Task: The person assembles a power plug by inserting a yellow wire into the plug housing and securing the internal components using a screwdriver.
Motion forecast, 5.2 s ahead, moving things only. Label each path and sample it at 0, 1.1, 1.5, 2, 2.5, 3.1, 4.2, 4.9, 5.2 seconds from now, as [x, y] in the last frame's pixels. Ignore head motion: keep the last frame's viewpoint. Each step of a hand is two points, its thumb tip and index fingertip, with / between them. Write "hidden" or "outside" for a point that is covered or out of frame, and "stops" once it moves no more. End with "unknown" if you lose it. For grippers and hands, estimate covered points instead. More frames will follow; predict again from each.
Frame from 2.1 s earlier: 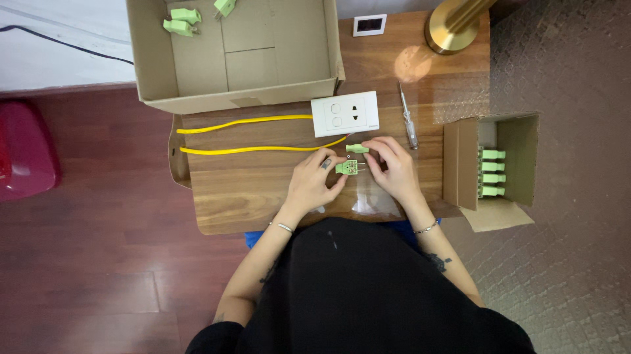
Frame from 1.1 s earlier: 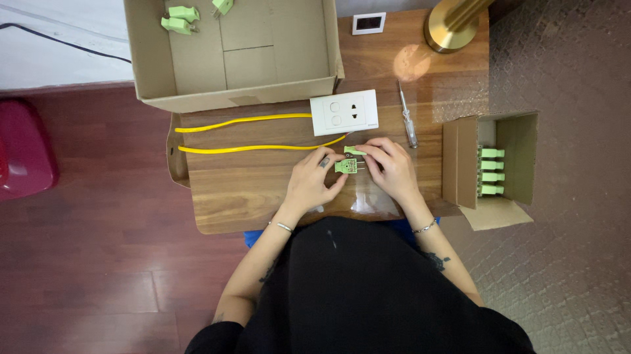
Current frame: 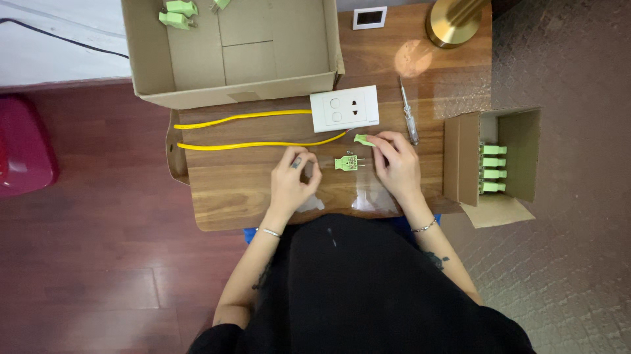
metal plug prong: [359, 159] [358, 158] [359, 158] [357, 157] [359, 154] [365, 145] stops
metal plug prong: [359, 166] [359, 165] [359, 165] [359, 165] [357, 165] [356, 163] [356, 164] [364, 150] [364, 149]
left hand: [315, 165]/[315, 164] [346, 170]/[343, 156] stops
right hand: [376, 144]/[369, 140] [362, 158]/[362, 157] [363, 159]/[363, 158] [363, 158]/[362, 158] [368, 154]/[366, 154] [373, 150]/[372, 150] [359, 166]/[359, 163] [369, 154]/[369, 154] [370, 153]/[369, 153]

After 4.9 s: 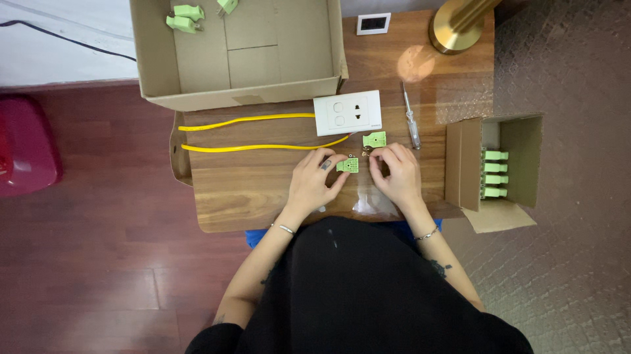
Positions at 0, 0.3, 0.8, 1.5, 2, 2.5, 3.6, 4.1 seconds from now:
yellow cable: [266, 147] [266, 147] [266, 147] [265, 146] [263, 154] [263, 162] stops
left hand: [346, 172]/[345, 159] [346, 173]/[345, 159] [346, 173]/[345, 159] [331, 149]/[338, 143] [329, 159]/[330, 153] [332, 174]/[333, 172] [334, 167]/[335, 165] [336, 165]/[336, 165]
right hand: [372, 159]/[372, 158] [373, 158]/[372, 157] [371, 158]/[368, 156] [357, 170]/[357, 160] stops

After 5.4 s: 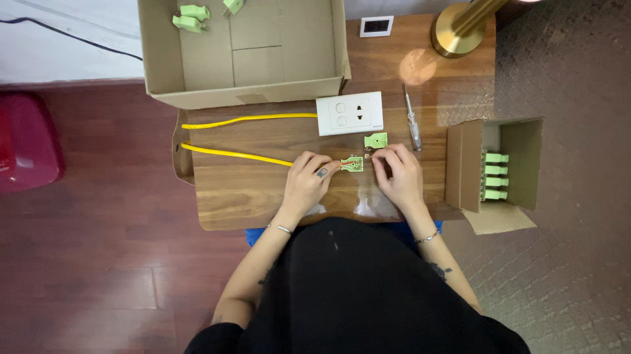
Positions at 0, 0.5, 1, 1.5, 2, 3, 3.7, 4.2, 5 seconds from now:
metal plug prong: [370, 149] [370, 149] [370, 149] [370, 149] [372, 149] [370, 156] [363, 159] [359, 160] [357, 160]
metal plug prong: [369, 156] [361, 167] [359, 167] [359, 166] [364, 166] [364, 166] [363, 167] [359, 167] [357, 167]
right hand: [375, 159]/[375, 157] [366, 166]/[365, 166] [372, 167]/[364, 169] [365, 167]/[363, 166] [375, 155]/[368, 151] [377, 158]/[377, 155] [368, 159]/[369, 159] [362, 162]/[362, 162] [362, 164]/[362, 163]

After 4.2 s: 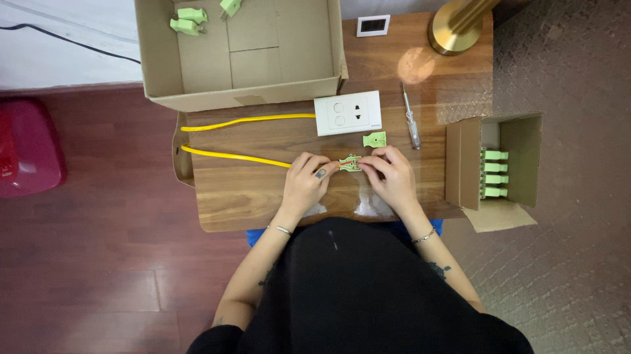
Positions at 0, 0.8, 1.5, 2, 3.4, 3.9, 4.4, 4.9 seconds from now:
green plug cover: [375, 140] [375, 140] [373, 139] [372, 145] [381, 143] [356, 167] [351, 167] [351, 171]
right hand: [361, 162]/[361, 162] [360, 164]/[361, 163] [375, 151]/[372, 144] [374, 153]/[372, 145] [378, 151]/[387, 138] [357, 174]/[357, 158] [353, 174]/[352, 160] [355, 177]/[353, 167]

